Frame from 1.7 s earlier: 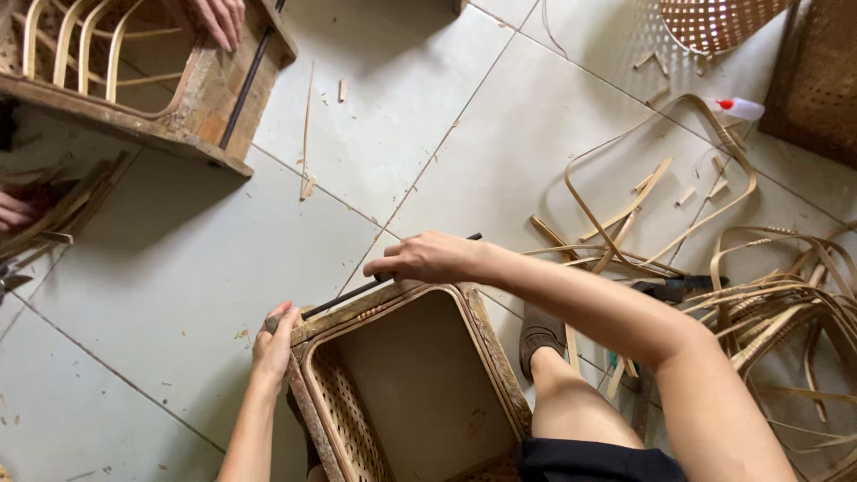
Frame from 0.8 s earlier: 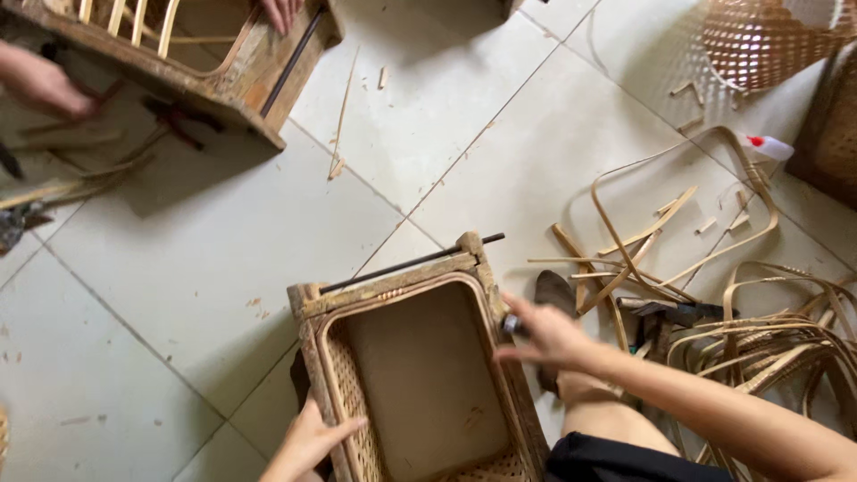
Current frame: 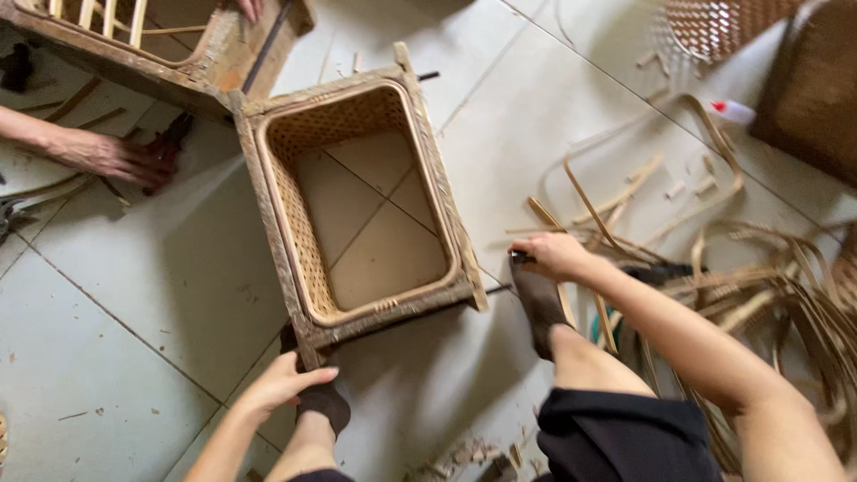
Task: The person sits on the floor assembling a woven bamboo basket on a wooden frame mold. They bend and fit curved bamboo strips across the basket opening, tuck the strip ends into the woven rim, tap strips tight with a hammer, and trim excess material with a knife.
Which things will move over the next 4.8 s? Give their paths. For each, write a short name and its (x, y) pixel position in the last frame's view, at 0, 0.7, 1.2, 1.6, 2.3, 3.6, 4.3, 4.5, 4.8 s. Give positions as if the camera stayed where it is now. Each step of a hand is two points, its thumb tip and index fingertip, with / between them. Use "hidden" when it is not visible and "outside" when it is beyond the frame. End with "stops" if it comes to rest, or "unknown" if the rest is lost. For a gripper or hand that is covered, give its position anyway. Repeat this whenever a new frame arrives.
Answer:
wooden frame mold with woven bamboo basket: (359, 208) (330, 216) (322, 222) (321, 222) (320, 221) (330, 218) (343, 211) (345, 206) (349, 202)
small black socket wrench: (521, 256) (508, 284) (500, 304) (500, 303) (500, 302) (511, 289) (530, 292) (519, 297) (501, 306)
left hand: (332, 362)/(322, 345) (303, 377)/(306, 378) (295, 386)/(297, 388) (291, 388)/(294, 391) (294, 381)/(285, 371) (302, 378)/(294, 373) (311, 363)/(301, 360) (315, 355)/(308, 350) (319, 350)/(309, 343)
right hand: (519, 270)/(509, 251) (480, 338)/(482, 324) (482, 344)/(486, 317) (471, 332)/(472, 327) (481, 311)/(475, 289) (483, 302)/(478, 286) (523, 304)/(503, 295) (482, 362)/(443, 358) (437, 358)/(409, 356)

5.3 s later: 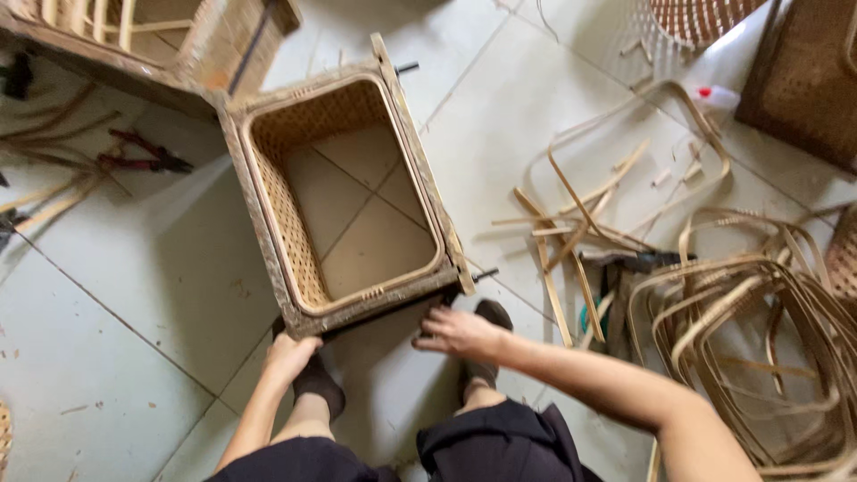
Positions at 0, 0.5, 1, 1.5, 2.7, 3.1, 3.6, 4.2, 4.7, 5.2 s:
wooden frame mold with woven bamboo basket: (343, 194) (341, 196) (342, 195) (323, 199) (351, 225) (351, 225) (371, 215) (384, 209) stops
small black socket wrench: (460, 312) (427, 328) (455, 319) (539, 366) hidden hidden hidden hidden hidden hidden
knife with wooden handle: hidden hidden hidden hidden (555, 202) (324, 274) (310, 211) (299, 198) (287, 201) (308, 222)
left hand: (318, 344)/(308, 335) (315, 347)/(307, 344) (318, 344)/(314, 342) (307, 345)/(301, 330) (344, 338)/(334, 304) (293, 277)/(319, 257) (361, 324)/(311, 292) (387, 351)/(331, 308) (380, 355)/(331, 310) (377, 357)/(324, 311)
right hand: (431, 350)/(405, 348) (431, 356)/(403, 359) (456, 343)/(429, 332) (556, 356)/(557, 340) (566, 223)/(589, 182) (393, 263)/(381, 255) (299, 217)/(293, 184) (282, 198)/(279, 169) (288, 201)/(270, 173) (300, 232)/(296, 199)

